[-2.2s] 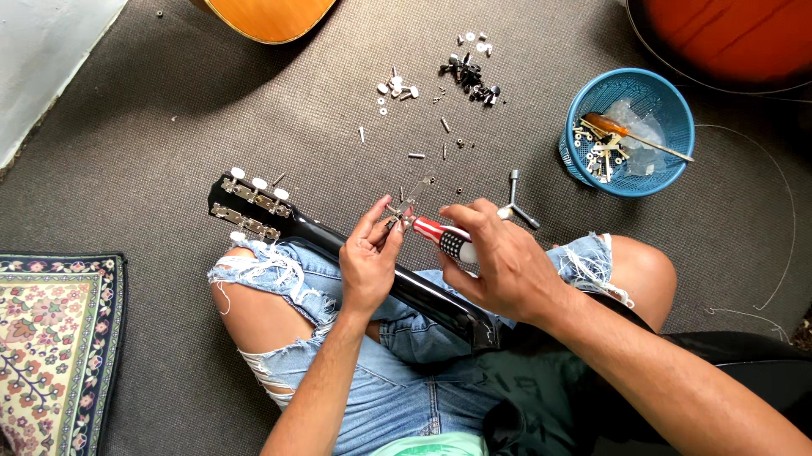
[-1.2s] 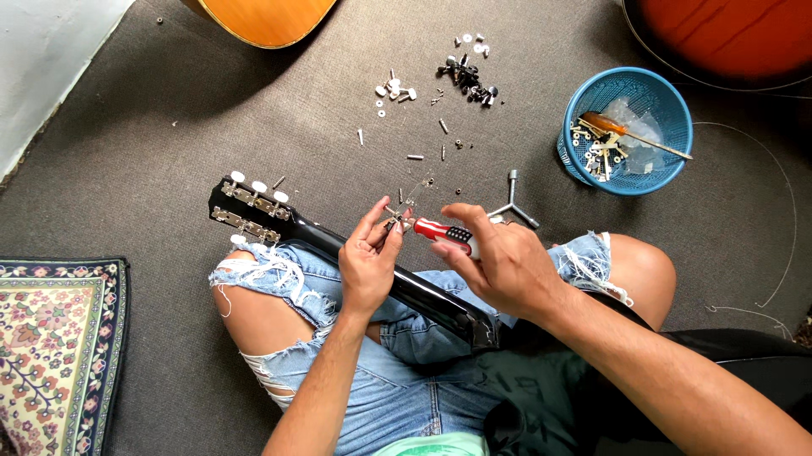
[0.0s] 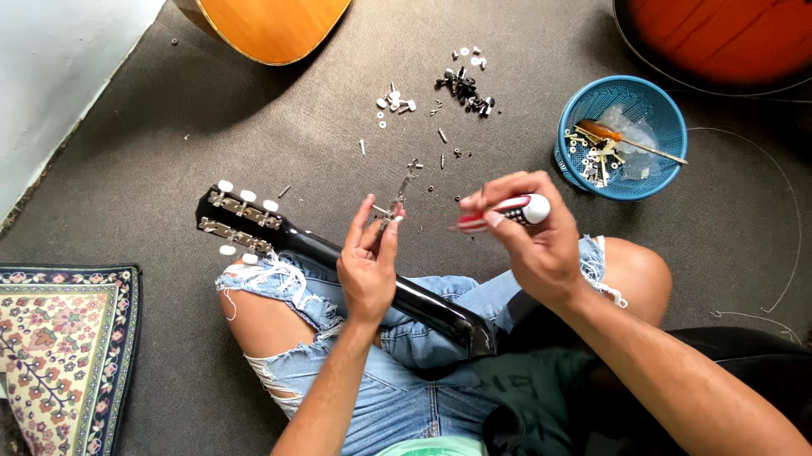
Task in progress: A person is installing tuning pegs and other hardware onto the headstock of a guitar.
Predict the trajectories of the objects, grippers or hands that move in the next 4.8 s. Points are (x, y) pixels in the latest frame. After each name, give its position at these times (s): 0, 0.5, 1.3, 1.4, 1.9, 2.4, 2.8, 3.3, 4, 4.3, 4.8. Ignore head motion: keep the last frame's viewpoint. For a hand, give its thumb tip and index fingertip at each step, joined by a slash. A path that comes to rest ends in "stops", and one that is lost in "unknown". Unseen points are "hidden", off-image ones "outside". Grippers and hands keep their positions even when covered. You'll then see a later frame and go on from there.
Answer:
stars-and-stripes screwdriver: (505, 213) (487, 230) stops
metal tuner mounting plate: (402, 193) (521, 173) (490, 181) (491, 180) (494, 179) (490, 179) (488, 179) (485, 179) (482, 180) (481, 180) (474, 178)
left hand: (395, 228)/(372, 196) (437, 230)/(411, 188) (437, 234)/(415, 200) (436, 235)/(415, 203) (439, 239)/(416, 210) stops
right hand: (483, 212)/(484, 199) (451, 226)/(447, 221) (448, 225)/(447, 227) (449, 226)/(450, 229) (449, 231)/(452, 229) stops

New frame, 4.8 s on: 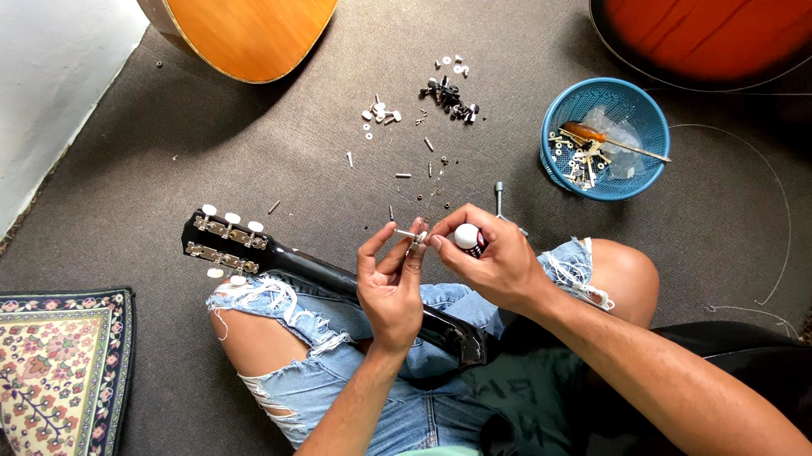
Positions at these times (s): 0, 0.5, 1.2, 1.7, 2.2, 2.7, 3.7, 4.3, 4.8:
stars-and-stripes screwdriver: (468, 238) (472, 238) (467, 241) (479, 221) (485, 220) (476, 222) (466, 230) (487, 219) (498, 220)
metal tuner mounting plate: (430, 208) (433, 213) (441, 217) (397, 183) (402, 209) (414, 225) (417, 214) (424, 203) (451, 184)
tuning peg with white knob: hidden hidden hidden hidden hidden (403, 242) hidden (407, 203) (430, 237)
left hand: (423, 250)/(395, 226) (426, 249)/(399, 222) (424, 250)/(403, 219) (379, 197)/(369, 171) (386, 211)/(388, 191) (392, 228)/(395, 205) (402, 236)/(406, 229) (403, 208)/(405, 200) (428, 244)/(429, 227)
right hand: (437, 244)/(437, 241) (432, 245)/(430, 234) (432, 246)/(430, 236) (443, 226)/(442, 214) (444, 223)/(446, 210) (444, 230)/(441, 217) (444, 235)/(437, 225) (449, 210)/(448, 207) (449, 224)/(454, 209)

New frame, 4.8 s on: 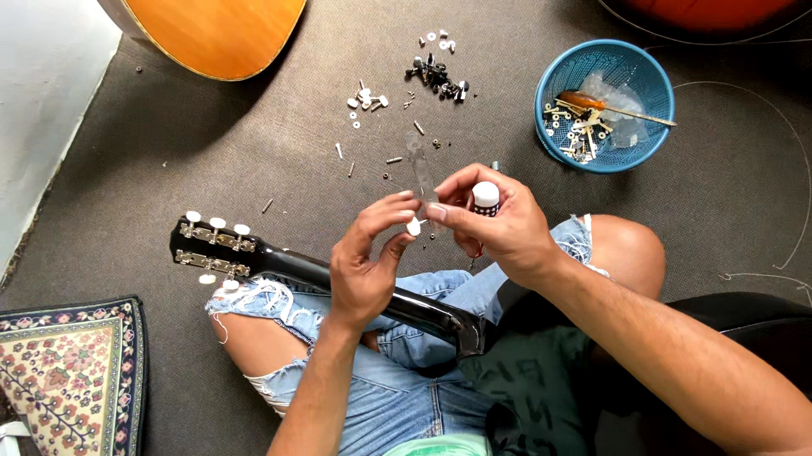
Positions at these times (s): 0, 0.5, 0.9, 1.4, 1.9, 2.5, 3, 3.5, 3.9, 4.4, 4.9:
stars-and-stripes screwdriver: (485, 203) (471, 214) (474, 205) (465, 206) (472, 204) (467, 228) (433, 303) (682, 187) (634, 244) (671, 313) (627, 308)
black guitar: (403, 307) (403, 307) (403, 307) (403, 307) (403, 307) (403, 307) (387, 289) (387, 299) (391, 295) (380, 324) (402, 321)
metal tuner mounting plate: (421, 171) (418, 193) (413, 183) (403, 206) (398, 193) (394, 169) stops
tuning peg with white knob: (415, 225) (400, 224) (360, 212) (350, 199) hidden hidden hidden hidden hidden hidden hidden
left hand: (413, 233)/(412, 216) (398, 229)/(397, 223) (346, 208)/(349, 207) (384, 183)/(385, 185) (397, 181)/(398, 176) (302, 274)/(320, 286) (320, 269)/(340, 285) (280, 234)/(298, 258) (287, 238)/(301, 260) (267, 268)/(287, 281) (285, 276)/(302, 296)
right hand: (435, 211)/(440, 195) (425, 232)/(431, 213) (430, 217)/(435, 199) (432, 212)/(427, 197) (439, 209)/(438, 200) (426, 226)/(428, 224) (397, 300)/(419, 300) (696, 200)/(690, 120) (620, 263)/(625, 221) (654, 333)/(649, 289) (601, 333)/(599, 310)

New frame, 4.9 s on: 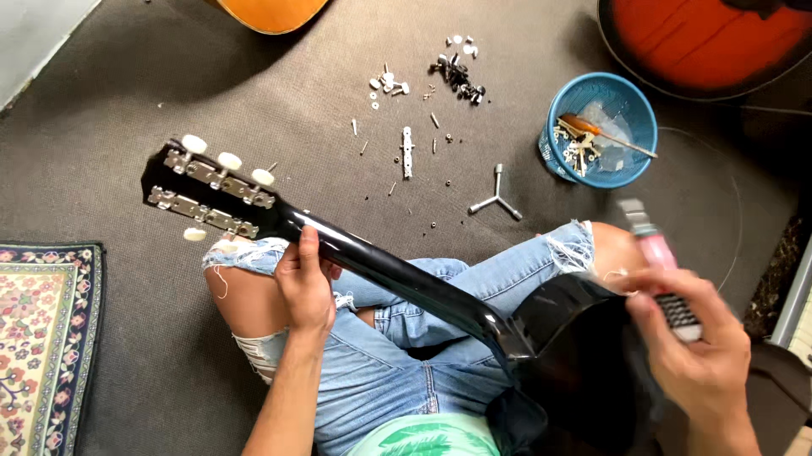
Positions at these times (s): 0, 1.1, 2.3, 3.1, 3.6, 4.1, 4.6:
stars-and-stripes screwdriver: (664, 281) hidden (445, 252) (445, 257) stops
black guitar: (425, 290) (431, 291) (409, 279) stops
tuning peg with white knob: hidden hidden hidden hidden (126, 234) (160, 220) (150, 223)
left hand: (306, 231)/(320, 255) (300, 233)/(315, 256) (238, 273)/(250, 255) (186, 213)/(185, 202) (130, 243)/(126, 232) (171, 229)/(147, 222) (159, 230)/(142, 227)
right hand: (638, 302)/(634, 284) (547, 389)/(543, 425) (426, 300)/(431, 255) (427, 304)/(432, 259) stops

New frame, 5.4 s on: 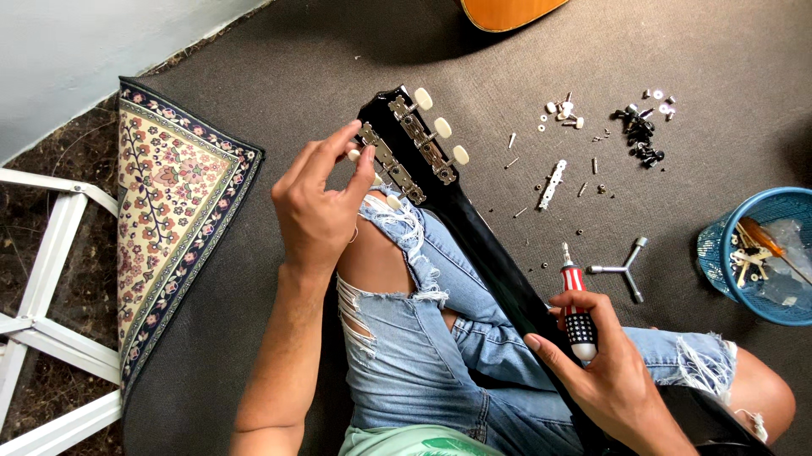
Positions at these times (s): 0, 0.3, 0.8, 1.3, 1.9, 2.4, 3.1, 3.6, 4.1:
stars-and-stripes screwdriver: (575, 308) (575, 308) (571, 313) (570, 312) outside outside outside outside (633, 89)
black guitar: (518, 304) (519, 303) (525, 303) (526, 304) (541, 321) (554, 323) (615, 322) (605, 275) (609, 238)
tuning peg with white knob: (355, 153) (362, 151) (365, 146) (360, 147) (364, 148) (381, 138) (507, 106) stops
left hand: (368, 150)/(357, 126) (375, 146)/(371, 127) (376, 139)/(373, 128) (380, 144)/(363, 102) (378, 143)/(374, 97) (400, 133)/(397, 88) (527, 108)/(535, 60) (517, 111)/(526, 58) (511, 113)/(499, 88)
right hand: (535, 343)/(556, 305) (535, 344)/(555, 304) (531, 349)/(550, 307) (531, 346)/(548, 308) (799, 379)/outside outside outside outside (592, 72)/(631, 73)

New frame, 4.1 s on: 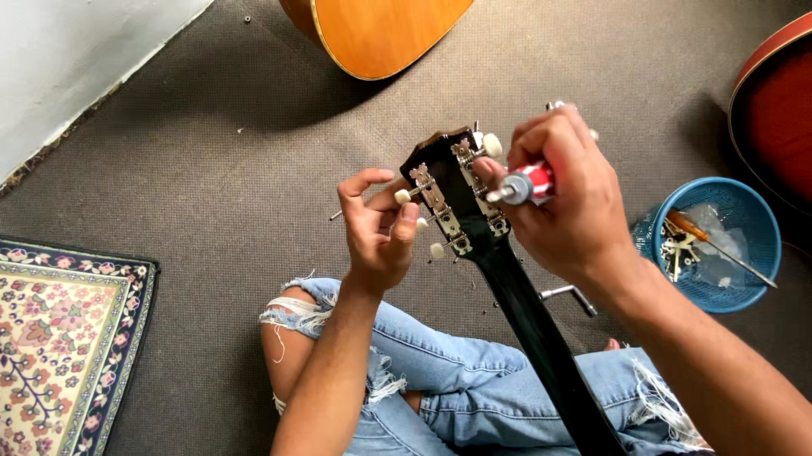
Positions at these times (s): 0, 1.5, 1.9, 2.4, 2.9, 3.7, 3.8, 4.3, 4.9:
stars-and-stripes screwdriver: (532, 185) (474, 195) (472, 195) (475, 192) (476, 195) (480, 192) (476, 192) (501, 186) (492, 201)
tuning peg with white knob: (405, 195) (401, 192) (401, 186) (403, 182) (407, 177) (408, 181) (410, 180) (407, 183) (404, 188)
left hand: (412, 209)/(391, 183) (401, 202)/(400, 202) (398, 196)/(401, 198) (402, 194)/(404, 192) (406, 191)/(407, 185) (409, 194)/(407, 179) (409, 191)/(406, 178) (412, 193)/(406, 184) (413, 196)/(405, 188)
right hand: (483, 169)/(524, 168) (426, 186)/(484, 183) (428, 182)/(482, 179) (431, 174)/(484, 176) (436, 165)/(488, 178) (441, 160)/(490, 175) (442, 159)/(491, 174) (448, 175)/(496, 185) (449, 179)/(490, 191)

